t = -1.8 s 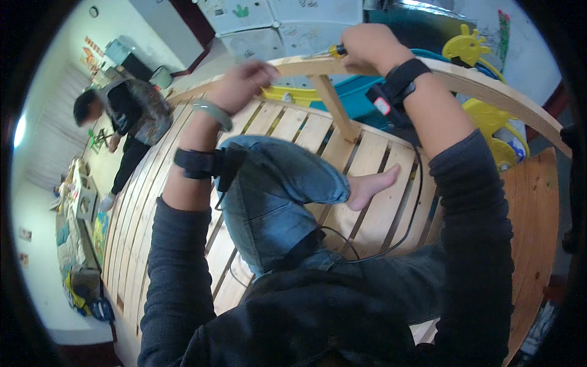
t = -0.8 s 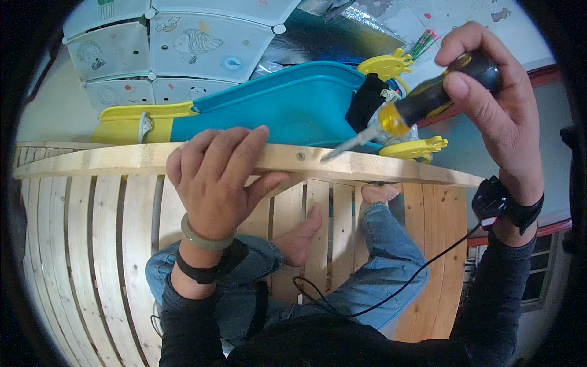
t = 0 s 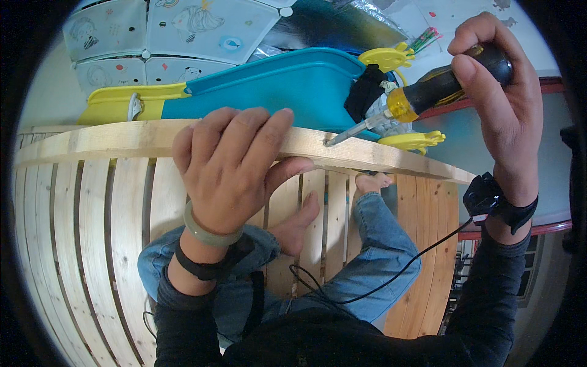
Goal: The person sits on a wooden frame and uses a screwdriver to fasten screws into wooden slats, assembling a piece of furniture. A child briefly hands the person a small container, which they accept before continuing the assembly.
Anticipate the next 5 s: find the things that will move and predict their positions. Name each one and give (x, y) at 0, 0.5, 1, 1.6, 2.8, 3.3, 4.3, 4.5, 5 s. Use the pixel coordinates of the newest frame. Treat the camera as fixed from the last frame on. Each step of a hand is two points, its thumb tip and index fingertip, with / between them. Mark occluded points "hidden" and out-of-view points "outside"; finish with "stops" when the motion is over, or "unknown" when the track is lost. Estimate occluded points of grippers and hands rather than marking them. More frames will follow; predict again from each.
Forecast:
black and yellow screwdriver: (408, 102) (400, 95) (404, 61) (367, 53) (363, 56) (373, 36) (399, 84) (400, 77) (404, 72)
small metal screw: (327, 142) (327, 142) (341, 116) (318, 118) (333, 144) (347, 105) (340, 148) (337, 134) (338, 122)
left hand: (305, 159)/(282, 116) (302, 156)/(283, 111) (387, 72)/(377, 45) (377, 66)/(365, 36) (372, 81)/(335, 36) (361, 47)/(343, 30) (313, 164)/(295, 125) (310, 146)/(293, 111) (320, 128)/(299, 93)
right hand: (467, 76)/(457, 51) (463, 76)/(457, 46) (450, 64)/(431, 28) (392, 23)/(355, 4) (424, 59)/(387, 23) (418, 24)/outside (417, 25)/outside (421, 26)/(414, 14) (426, 76)/(411, 42)

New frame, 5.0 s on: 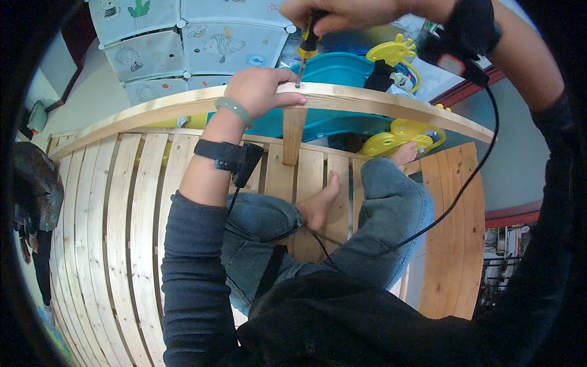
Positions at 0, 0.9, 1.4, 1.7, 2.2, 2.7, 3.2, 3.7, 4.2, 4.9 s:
black and yellow screwdriver: (309, 44) (334, 57) (332, 50) (329, 46) (322, 45) (307, 42) (295, 47) (311, 36) (306, 45) (305, 44)
left hand: (305, 100)/(291, 82) (303, 98)/(301, 84) (297, 102)/(294, 87) (297, 102)/(293, 87) (298, 101)/(294, 86) (297, 100)/(292, 84) (297, 95)/(292, 79) (298, 96)/(293, 80) (302, 67)/(300, 46) (311, 53)/(311, 49)
right hand: (318, 40)/(311, 27) (345, 55)/(331, 51) (341, 19)/(360, 31) (341, 13)/(360, 31) (330, 21)/(337, 12) (291, 10)/(334, 8) (293, 41)/(311, 24) (288, 10)/(330, 5) (316, 35)/(316, 18) outside

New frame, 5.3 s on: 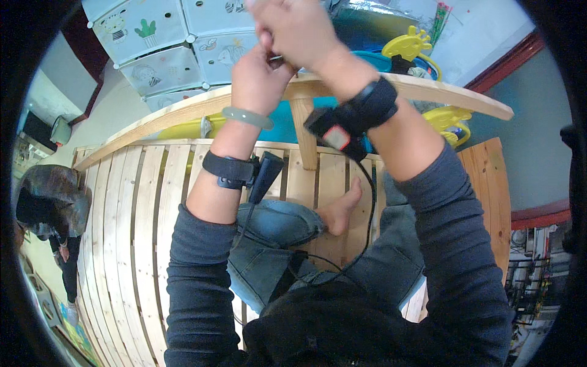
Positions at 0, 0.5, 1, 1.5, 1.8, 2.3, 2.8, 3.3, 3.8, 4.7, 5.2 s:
black and yellow screwdriver: (278, 55) (287, 70) (288, 63) (305, 63) (303, 64) (286, 64) (299, 53) (299, 44) (299, 46) (297, 47) (296, 51)
small metal screw: (299, 110) (299, 119) (298, 104) (299, 110) (296, 102) (297, 102) (298, 95) (301, 89) stops
left hand: (300, 60)/(286, 51) (299, 87)/(310, 87) (303, 78)/(314, 85) (307, 86)/(315, 91) (305, 83)/(317, 86) (293, 75)/(307, 79) (303, 76)/(307, 76) (307, 68)/(308, 72) (313, 72)/(306, 75) (309, 79)/(304, 81) (307, 80)/(302, 79)
right hand: outside/(258, 24) outside/(252, 22) outside/(252, 4) outside outside outside/(260, 6) outside outside outside outside/(281, 8) (258, 4)/(273, 9)

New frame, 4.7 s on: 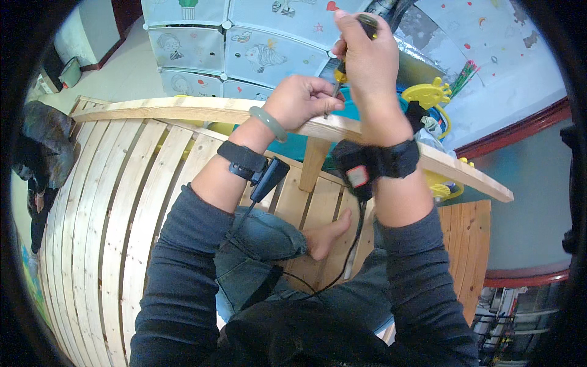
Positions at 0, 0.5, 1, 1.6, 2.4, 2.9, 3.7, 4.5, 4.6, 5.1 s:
right hand: (339, 15)/(341, 29) (323, 17)/(333, 27) (323, 12)/(329, 22) (326, 9)/(327, 31) (331, 7)/(336, 23) (343, 16)/(347, 31) (310, 7)/(324, 31) outside/(323, 25) outside/(344, 23) (349, 5)/(353, 33)

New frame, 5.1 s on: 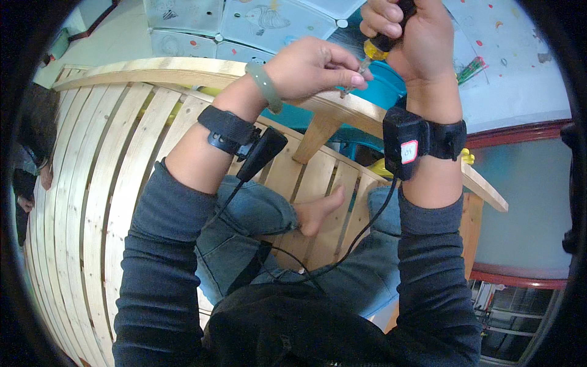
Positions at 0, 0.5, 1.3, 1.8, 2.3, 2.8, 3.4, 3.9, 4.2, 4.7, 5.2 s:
black and yellow screwdriver: (378, 47) (374, 61) (362, 49) (354, 43) outside (347, 33) (353, 30) (430, 66) (394, 108) (376, 120) (384, 105)
long wooden rail: (338, 105) (338, 105) (338, 105) (338, 105) (338, 105) (338, 105) (338, 105) (338, 105) (338, 105) (350, 114) (353, 111)
small metal screw: (343, 95) (339, 100) (332, 101) (335, 92) (339, 91) (344, 89) (346, 84) (334, 89) (334, 89) hidden hidden
left hand: (361, 80)/(360, 81) (357, 80)/(365, 80) (352, 83)/(349, 78) (352, 79)/(344, 69) (345, 68)/(338, 57) (342, 74)/(338, 72) (341, 73)/(336, 66) (334, 52)/(342, 51) (330, 65)/(338, 62) (310, 92)/(322, 86) (316, 93)/(312, 81)
right hand: outside outside/(410, 22) outside outside/(357, 1) outside outside outside (431, 5)/(425, 19) (381, 112)/(392, 101) (373, 122)/(384, 112) (383, 110)/(393, 98)

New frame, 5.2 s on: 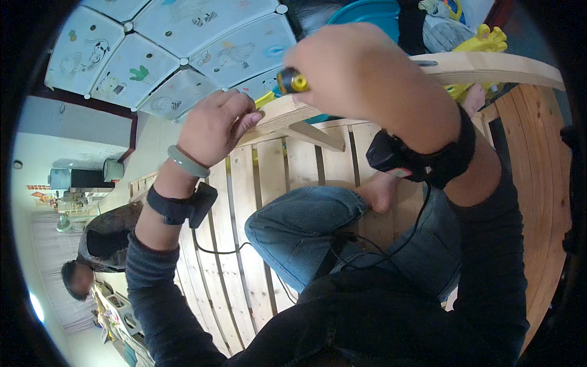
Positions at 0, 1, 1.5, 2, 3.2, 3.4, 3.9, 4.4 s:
black and yellow screwdriver: (298, 81) (285, 150) (293, 185) (281, 223) (370, 188) (372, 189) (365, 173) (310, 149)
long wooden rail: (277, 113) (194, 72) (188, 119) (185, 149) (297, 201) (295, 202) (312, 214) (317, 220)
short wooden post: (316, 137) (316, 137) (274, 206) (260, 239) (253, 253) stops
small metal screw: hidden hidden hidden hidden hidden (287, 202) (302, 204) (306, 211)
left hand: (256, 117)/(248, 111) (133, 95)/(145, 94) (157, 97)/(162, 102) (167, 119)/(168, 115) (295, 188)/(288, 187) (280, 212)/(262, 206) (308, 209)/(326, 193) (322, 225)/(330, 208)
right hand: (303, 85)/(301, 66) (288, 163)/(263, 160) (296, 202)/(276, 187) (283, 237)/(276, 218) (382, 198)/(374, 176) (376, 205)/(376, 184) (356, 199)/(362, 176) (282, 114)/(303, 120)

